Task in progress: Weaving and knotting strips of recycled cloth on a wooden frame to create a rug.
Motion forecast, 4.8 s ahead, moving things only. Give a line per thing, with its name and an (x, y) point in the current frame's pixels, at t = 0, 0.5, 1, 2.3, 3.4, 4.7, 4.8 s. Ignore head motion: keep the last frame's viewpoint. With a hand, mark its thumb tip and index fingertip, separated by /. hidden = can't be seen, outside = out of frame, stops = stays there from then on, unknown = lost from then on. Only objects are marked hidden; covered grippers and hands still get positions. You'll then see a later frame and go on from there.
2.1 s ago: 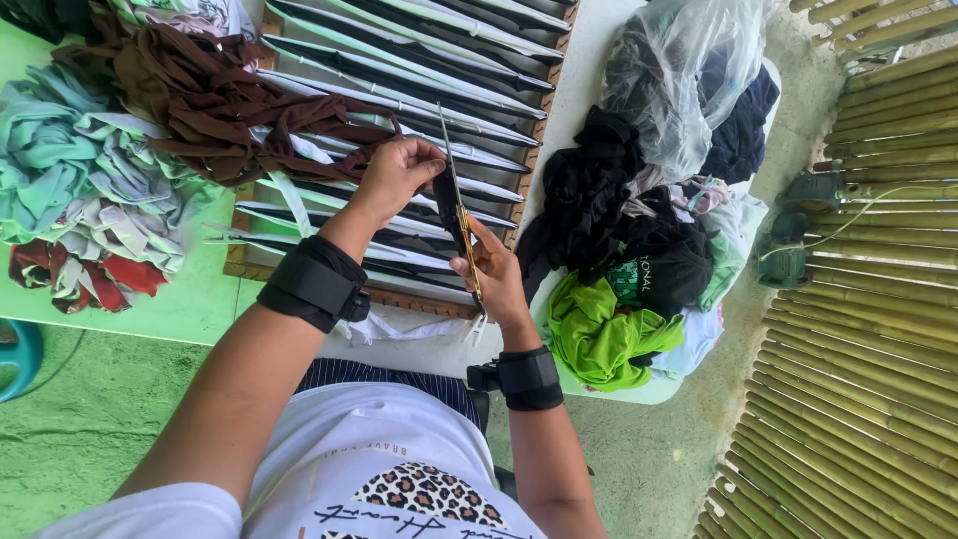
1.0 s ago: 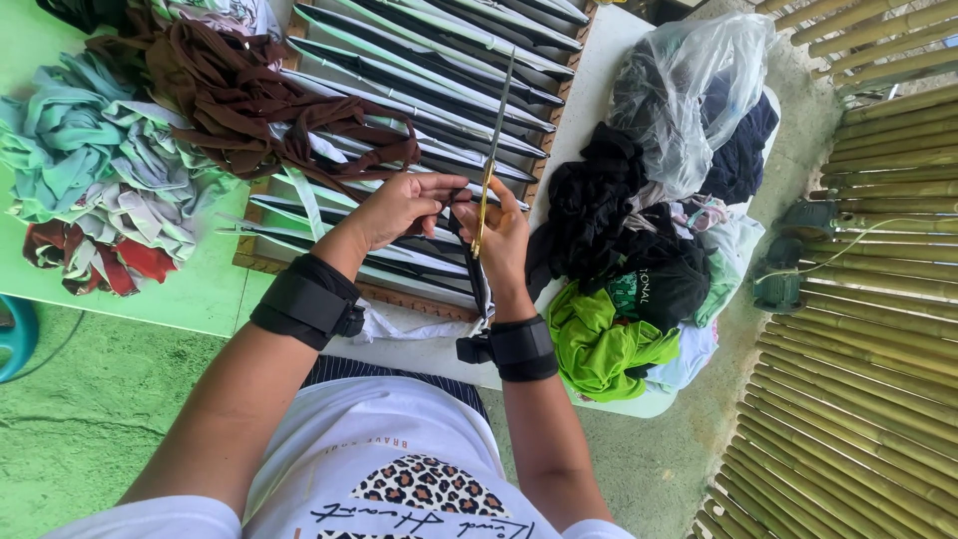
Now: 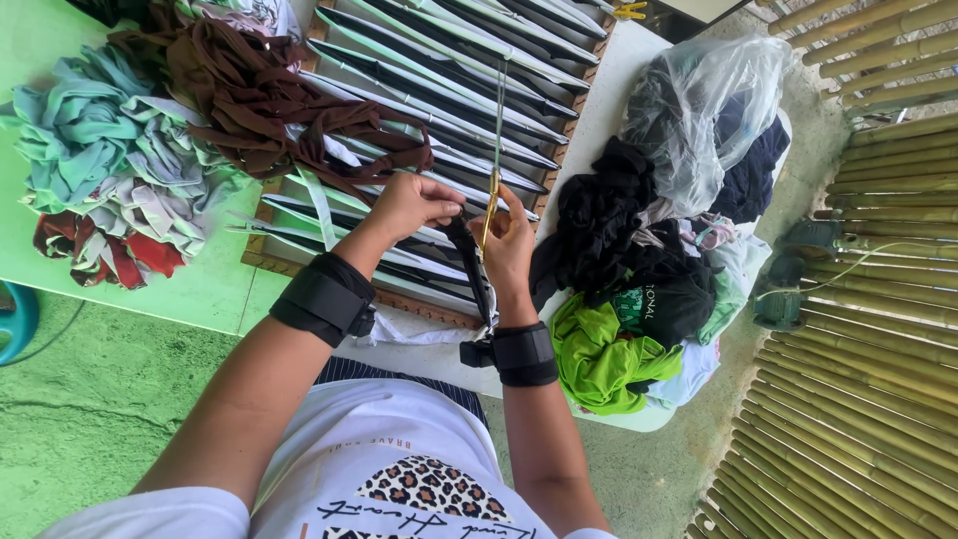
gold-handled scissors: (495, 177) (502, 230) (517, 226) (546, 245) (495, 264) stops
black cloth strip: (469, 258) (483, 233) (489, 231) (458, 296) stops
long white cloth strip: (320, 207) (320, 207) (320, 207) (333, 262) (389, 190) (443, 268) (449, 269)
left hand: (456, 206)/(461, 199) (453, 181)/(456, 182) (456, 186)/(461, 183) (340, 204)/(326, 201) (370, 133)/(386, 133) (460, 273)/(452, 291) (457, 278)/(446, 294)
right hand: (471, 223)/(496, 186) (457, 276)/(478, 241) (457, 271)/(475, 239) (546, 266)/(563, 247) (465, 281)/(458, 265) (457, 277)/(450, 237) (469, 277)/(462, 258)

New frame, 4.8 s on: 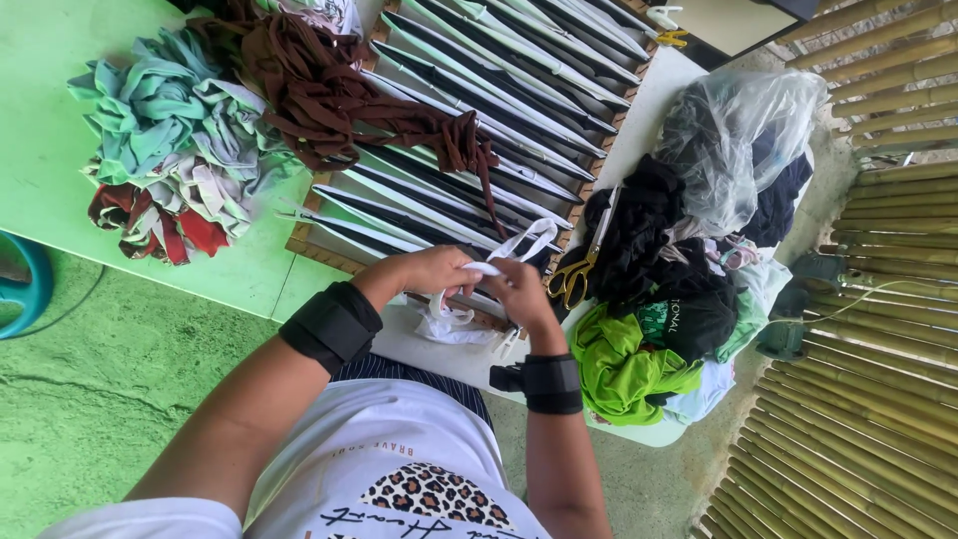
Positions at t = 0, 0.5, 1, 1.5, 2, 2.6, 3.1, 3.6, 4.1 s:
long white cloth strip: (482, 268) (512, 248) (430, 163) (467, 195) (474, 168) (437, 157) (438, 168) (461, 166) (415, 142)
left hand: (477, 281)/(464, 296) (382, 249)/(382, 262) (357, 106)/(364, 136) (446, 203)/(452, 171) (429, 179)/(426, 168) (382, 130)/(388, 133) (434, 169)/(429, 167) (372, 163)/(362, 162) (293, 129)/(267, 95)
right hand: (488, 281)/(483, 262) (659, 261)/(638, 262) (536, 242)/(552, 214) (554, 218)/(551, 199) (550, 207)/(559, 174) (534, 217)/(547, 188) (449, 179)/(454, 162) (603, 178)/(604, 174) (544, 193)/(542, 193)

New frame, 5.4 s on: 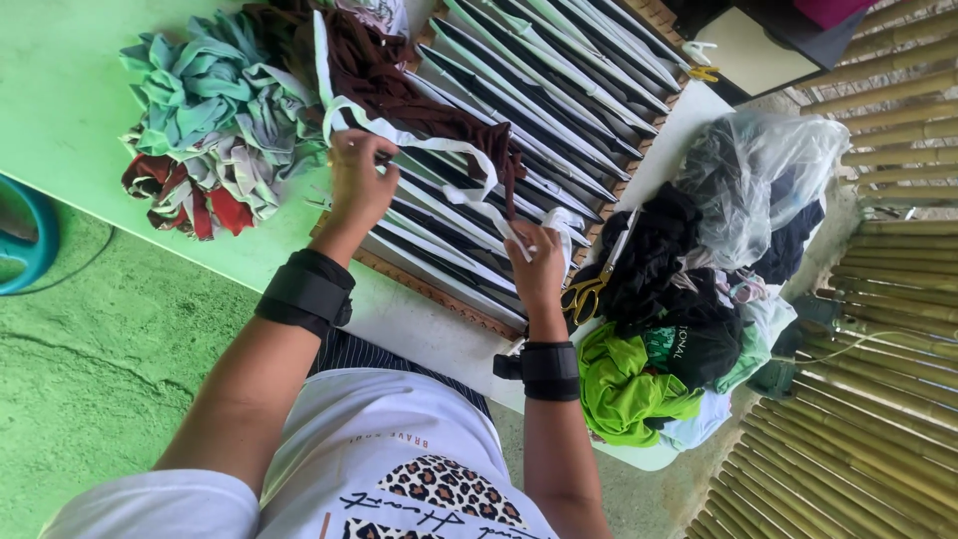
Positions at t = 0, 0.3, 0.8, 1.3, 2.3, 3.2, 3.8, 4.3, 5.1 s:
bundle of light grey cloth strips: (280, 111) (290, 95) (296, 123) (383, 180) (470, 214) (418, 197) (447, 233) (444, 241) (394, 217)
left hand: (395, 168)/(392, 154) (308, 136)/(287, 96) (317, 122)/(303, 126) (453, 234)/(446, 226) (325, 159)/(310, 139) (302, 151)/(306, 147) (431, 236)/(462, 201) (434, 241)/(447, 213) (383, 216)/(391, 174)
right hand: (507, 240)/(518, 227) (514, 246)/(523, 228) (503, 257)/(507, 242) (430, 260)/(450, 200) (562, 239)/(568, 230) (491, 239)/(495, 231) (446, 265)/(452, 243) (452, 261)/(467, 215) (411, 279)/(429, 214)

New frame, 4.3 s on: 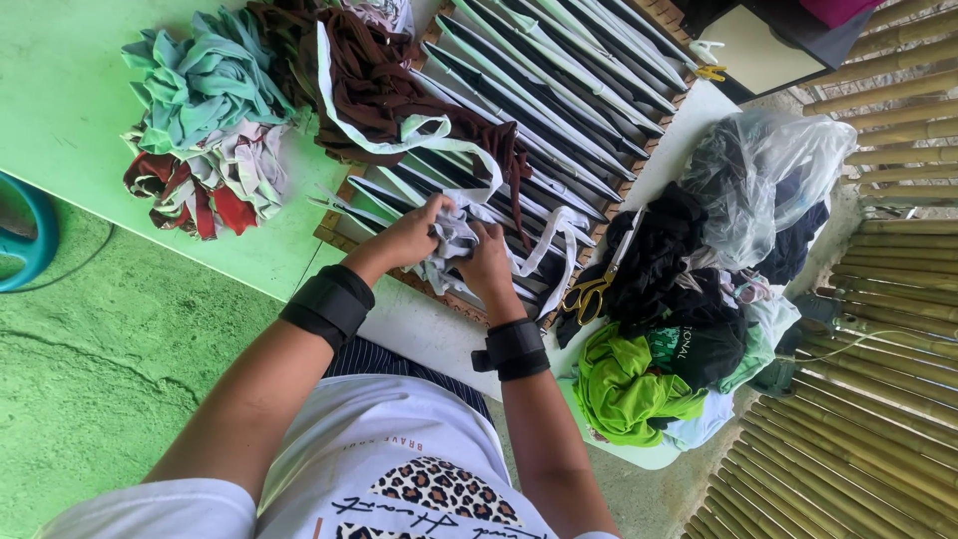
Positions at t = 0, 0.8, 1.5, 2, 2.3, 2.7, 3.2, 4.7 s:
long white cloth strip: (473, 150) (473, 150) (473, 150) (473, 150) (482, 158) (476, 156) (474, 159) (502, 157)
bundle of light grey cloth strips: (451, 244) (403, 222) (426, 209) (310, 139) (229, 74) (316, 96) stops
bundle of red and white cloth strips: (208, 180) (208, 180) (208, 180) (208, 180) (208, 180) (208, 180) (192, 175) (369, 208)
left hand: (439, 242)/(451, 214) (388, 217)/(396, 174) (425, 256)/(432, 188) (298, 136)/(283, 113) (254, 102)/(178, 60) (280, 127)/(233, 99) (256, 209)/(193, 181) (338, 224)/(337, 206)
right hand: (456, 262)/(472, 217) (416, 281)/(434, 216) (437, 224)/(440, 214) (450, 223)/(458, 203) (441, 232)/(446, 217) (448, 239)/(448, 227) (442, 247)/(442, 238) (388, 241)/(428, 183)

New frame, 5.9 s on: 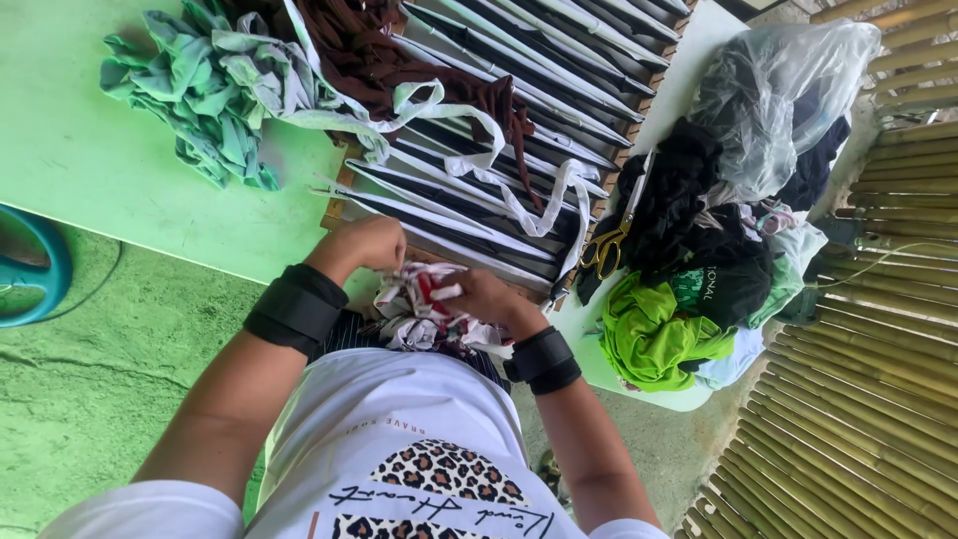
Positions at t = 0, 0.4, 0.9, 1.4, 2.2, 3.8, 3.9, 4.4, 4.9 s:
bundle of red and white cloth strips: (425, 307) (423, 310) (433, 294) (435, 296) (462, 267) (464, 240) (477, 220) (512, 194) (501, 182)
left hand: (393, 270)/(396, 269) (390, 293)/(393, 279) (447, 241)/(444, 232) (451, 228)/(455, 198) outside unknown
right hand: (444, 307)/(433, 289) (433, 299)/(432, 284) (477, 228)/(484, 214) (459, 227)/(455, 227) (513, 183)/(509, 185) (519, 128)/(511, 135) (582, 89)/(567, 93) (600, 105)/(621, 96) (498, 196)/(513, 175)

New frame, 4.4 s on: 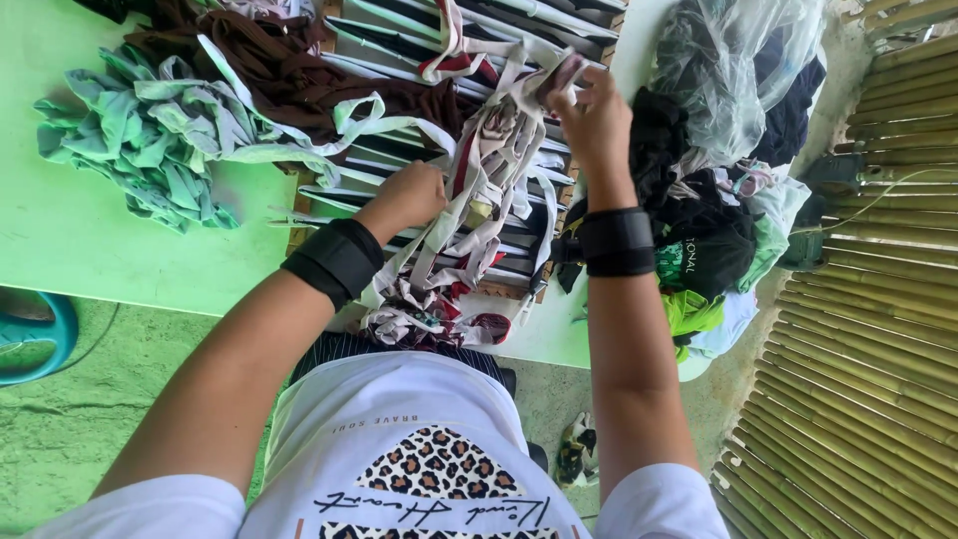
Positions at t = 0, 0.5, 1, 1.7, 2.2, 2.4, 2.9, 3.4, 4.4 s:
bundle of red and white cloth strips: (472, 202) (458, 190) (454, 143) (472, 150) (481, 145) (480, 157) (447, 288) (461, 189) (617, 17)
left hand: (446, 208)/(434, 201) (433, 137)/(421, 130) (404, 60)/(398, 58) (431, 146)/(445, 114) (461, 227)/(459, 226) (435, 299)/(445, 288) (402, 326)/(417, 293) (458, 221)/(455, 179) (405, 136)/(396, 130)
right hand: (560, 92)/(581, 79) (470, 200)/(482, 176) (429, 251)/(433, 196) (408, 208)/(401, 180) (534, 94)/(573, 38) (483, 214)/(478, 196) (463, 269)/(460, 262) (462, 170)/(468, 145) (624, 46)/(636, 22)

